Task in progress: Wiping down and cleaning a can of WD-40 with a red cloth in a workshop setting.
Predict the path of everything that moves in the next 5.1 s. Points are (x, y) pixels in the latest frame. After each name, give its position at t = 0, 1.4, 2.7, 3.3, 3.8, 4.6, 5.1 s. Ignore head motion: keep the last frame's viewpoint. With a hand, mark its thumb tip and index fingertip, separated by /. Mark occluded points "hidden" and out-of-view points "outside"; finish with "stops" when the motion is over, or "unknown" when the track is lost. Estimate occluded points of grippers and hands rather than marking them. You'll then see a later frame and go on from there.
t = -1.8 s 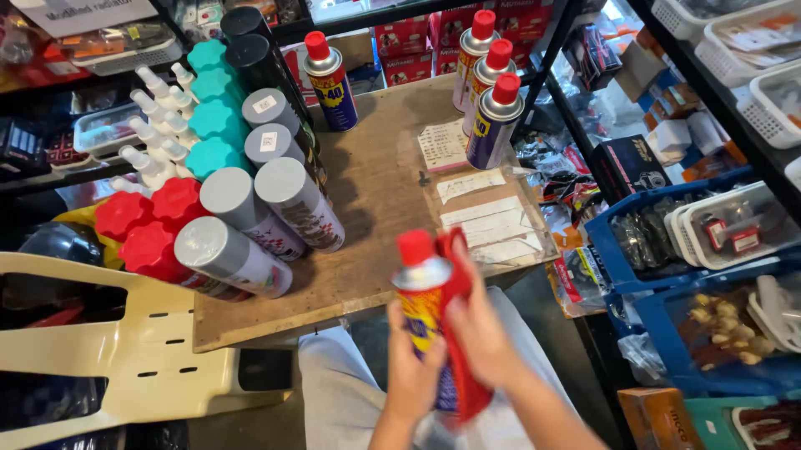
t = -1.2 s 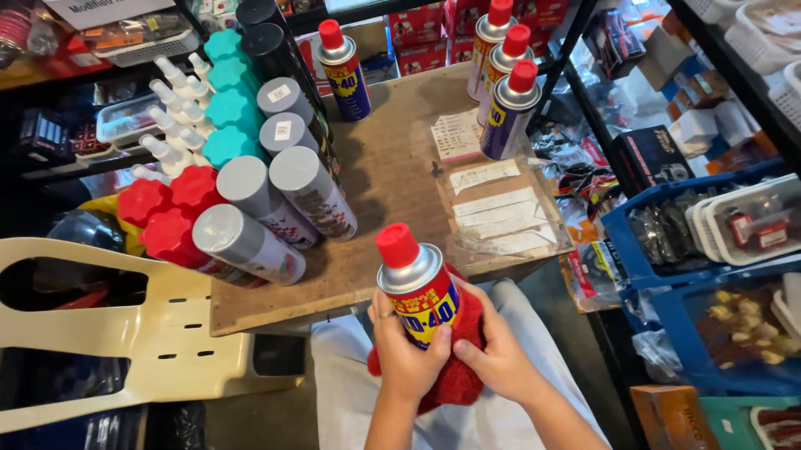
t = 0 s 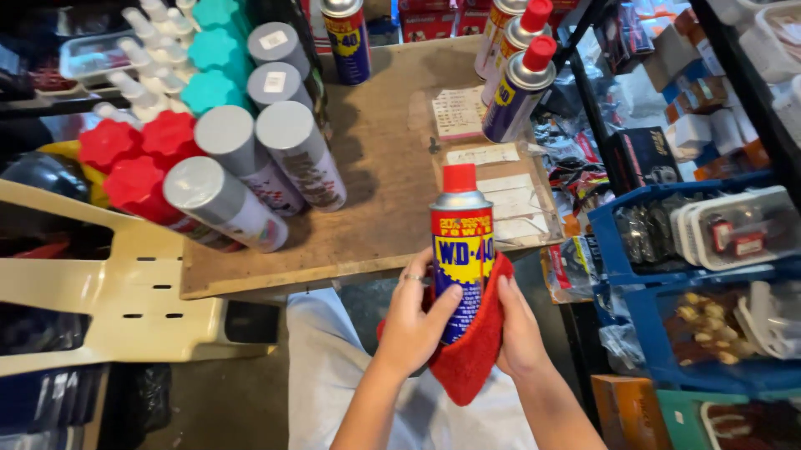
WD-40 can with red cap: (462, 254) (414, 229) (395, 245) (412, 238) (419, 231) (440, 235) (422, 245)
red cloth: (471, 347) (438, 308) (439, 292) (446, 283) (450, 279) (469, 270) (456, 289)
left hand: (456, 288)/(442, 249) (428, 254)/(409, 243) (389, 266)/(395, 276) (408, 259)/(413, 248) (416, 262)/(409, 231) (431, 285)/(444, 243) (432, 276)/(416, 247)
right hand: (501, 278)/(480, 258) (429, 255)/(434, 215) (422, 274)/(446, 224) (428, 282)/(459, 230) (434, 253)/(470, 195) (438, 258)/(492, 179) (441, 310)/(460, 241)

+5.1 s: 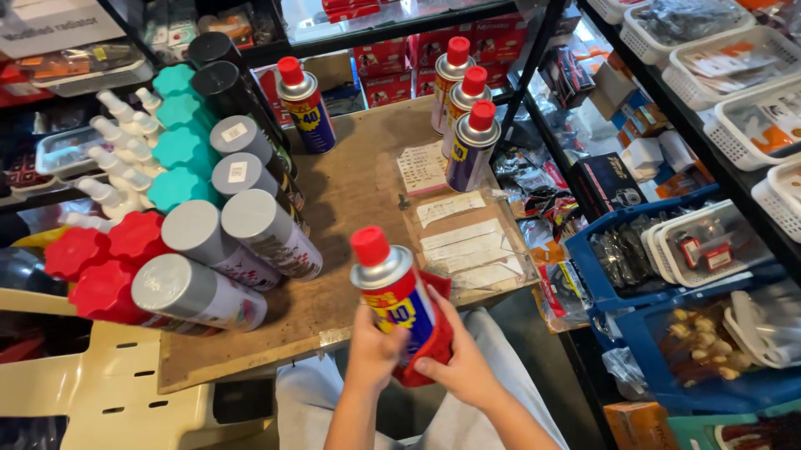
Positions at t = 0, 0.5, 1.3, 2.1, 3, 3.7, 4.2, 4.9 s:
WD-40 can with red cap: (394, 297) (415, 292) (381, 281) (377, 283) (384, 287) (382, 280) (382, 269) (382, 297)
red cloth: (429, 340) (435, 355) (420, 289) (413, 297) (415, 278) (411, 304) (413, 319) (433, 288)
left hand: (407, 327)/(391, 298) (428, 351)/(402, 283) (400, 310)/(353, 268) (411, 319)/(384, 283) (410, 311)/(374, 267) (383, 326)/(361, 262) (403, 261)/(377, 247) (404, 314)/(356, 236)
right hand: (415, 365)/(430, 289) (430, 341)/(438, 264) (399, 303)/(413, 251) (401, 315)/(397, 264) (423, 300)/(422, 275) (374, 319)/(394, 260) (384, 309)/(396, 246) (419, 297)/(412, 269)

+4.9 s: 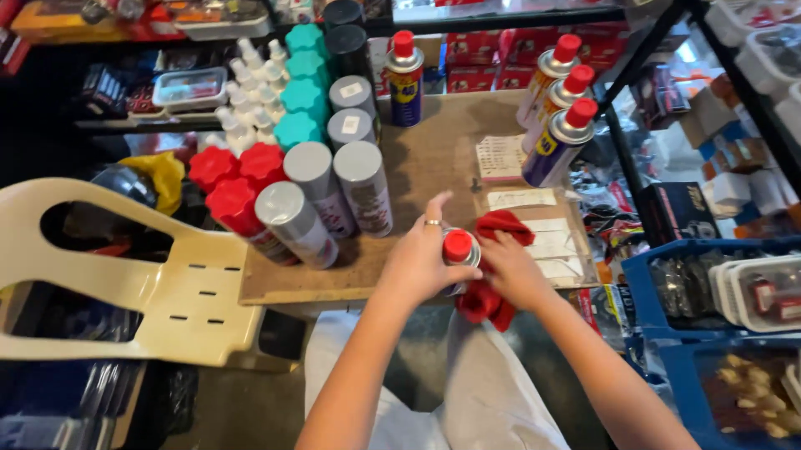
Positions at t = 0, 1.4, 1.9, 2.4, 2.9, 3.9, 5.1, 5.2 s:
WD-40 can with red cap: (458, 259) (454, 260) (433, 248) (456, 275) (498, 260) (433, 117) (416, 100) (416, 100)
red cloth: (492, 269) (470, 288) (462, 286) (497, 300) (474, 354) (541, 259) (532, 249) (531, 249)
left hand: (477, 280)/(444, 196) (467, 239)/(443, 203) (448, 228)/(433, 215) (410, 258)/(403, 255) (505, 316)/(439, 221) (452, 145)/(408, 125) (445, 170)/(411, 150) (453, 193)/(425, 170)
right hand: (476, 275)/(475, 246) (443, 309)/(456, 258) (453, 271)/(463, 245) (522, 255)/(508, 256) (496, 258)/(471, 262) (538, 249)/(558, 228) (524, 243)/(552, 216) (523, 243)/(551, 217)

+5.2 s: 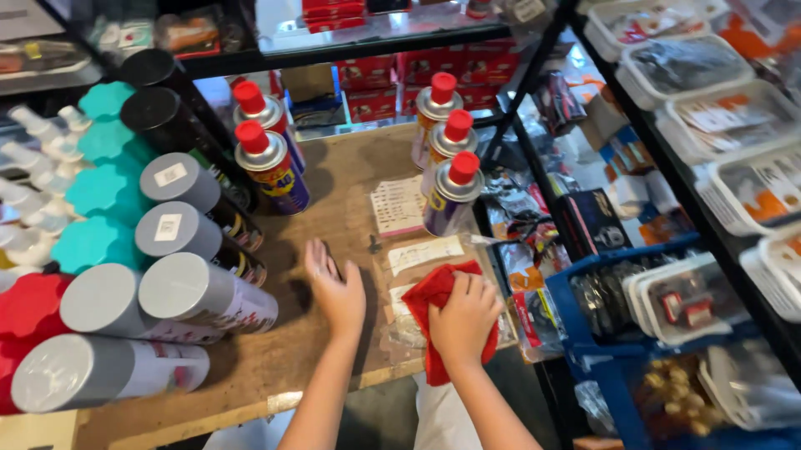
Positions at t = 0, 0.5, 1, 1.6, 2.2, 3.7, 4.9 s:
red cloth: (444, 312) (447, 316) (448, 319) (462, 326) (462, 326) (458, 328) (429, 319)
WD-40 can with red cap: (452, 196) (452, 196) (452, 196) (452, 196) (452, 196) (358, 317) (387, 348)
left hand: (348, 265)/(310, 245) (390, 313)/(397, 296) (392, 310)/(398, 296) (393, 310)/(395, 297) (394, 301)/(397, 284) (379, 336)/(316, 302) (407, 376)/(363, 335)
right hand: (434, 308)/(457, 278) (435, 306)/(457, 282) (437, 308)/(460, 281) (491, 414)/(482, 372) outside (456, 309)/(470, 288) (421, 353)/(434, 334)

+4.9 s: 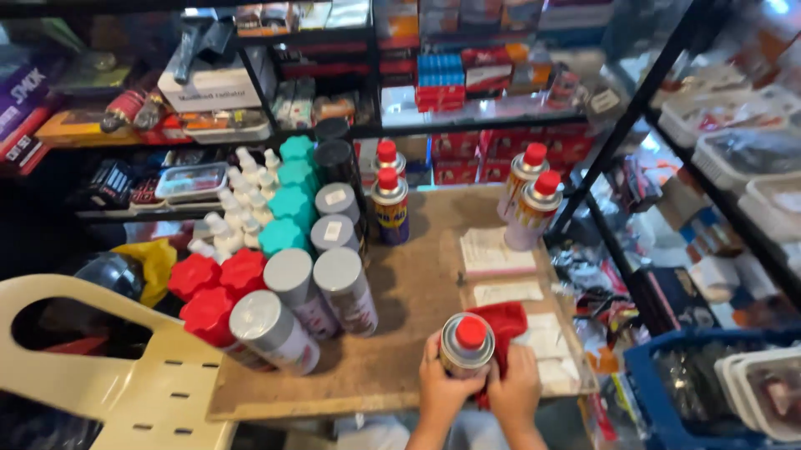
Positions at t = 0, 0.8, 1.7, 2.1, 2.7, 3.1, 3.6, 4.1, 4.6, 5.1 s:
red cloth: (499, 335) (496, 332) (496, 331) (495, 328) (493, 356) (498, 361) (496, 362) (496, 366) (490, 371) (488, 373)
WD-40 can with red cap: (466, 347) (460, 346) (456, 342) (456, 348) (458, 357) stops
left hand: (484, 371)/(447, 333) (486, 364)/(450, 332) (485, 363)/(448, 331) (481, 371)/(435, 340) (475, 398)/(440, 351) (473, 394)/(436, 347) (473, 398)/(437, 345) (476, 394)/(432, 348) (477, 397)/(436, 347) (468, 400)/(445, 355)
right hand: (491, 364)/(504, 348) (493, 359)/(503, 353) (492, 358)/(500, 355) (494, 351)/(502, 354) (493, 344)/(495, 332) (508, 339)/(504, 331) (508, 341)/(506, 327) (508, 343)/(501, 334) (495, 355)/(494, 345) (485, 355)/(494, 342)

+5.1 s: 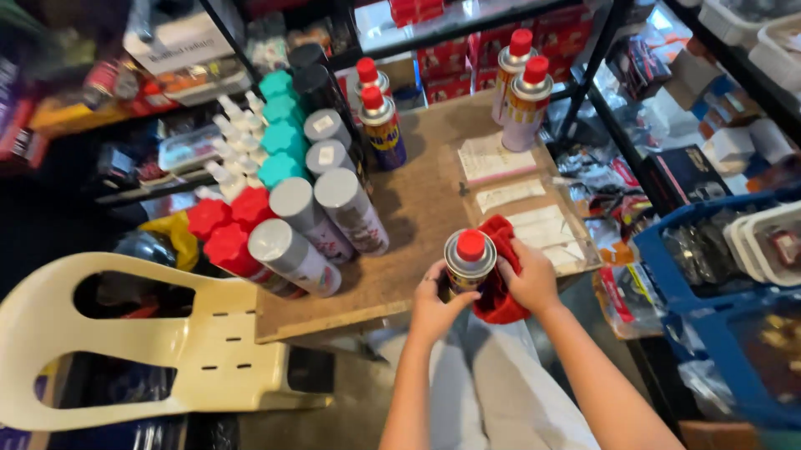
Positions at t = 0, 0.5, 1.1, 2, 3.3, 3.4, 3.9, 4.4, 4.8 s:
red cloth: (501, 273) (509, 268) (509, 282) (505, 269) (676, 309) (632, 317) (544, 257) (500, 284) (513, 293)
WD-40 can with red cap: (468, 262) (471, 258) (473, 270) (468, 261) (457, 258) (460, 257) (469, 252) (468, 248) (464, 246)
left hand: (480, 294)/(455, 258) (484, 291)/(457, 257) (480, 291)/(456, 259) (476, 297)/(456, 257) (472, 296)/(446, 255) (477, 296)/(442, 247) (489, 284)/(443, 211) (487, 272)/(443, 213) (486, 272)/(443, 215)
right hand: (496, 256)/(504, 244) (508, 246)/(506, 234) (503, 256)/(506, 237) (503, 247)/(501, 235) (643, 301)/(632, 283) (594, 298)/(584, 282) (540, 257)/(519, 203) (493, 255)/(487, 234) (499, 253)/(486, 240)

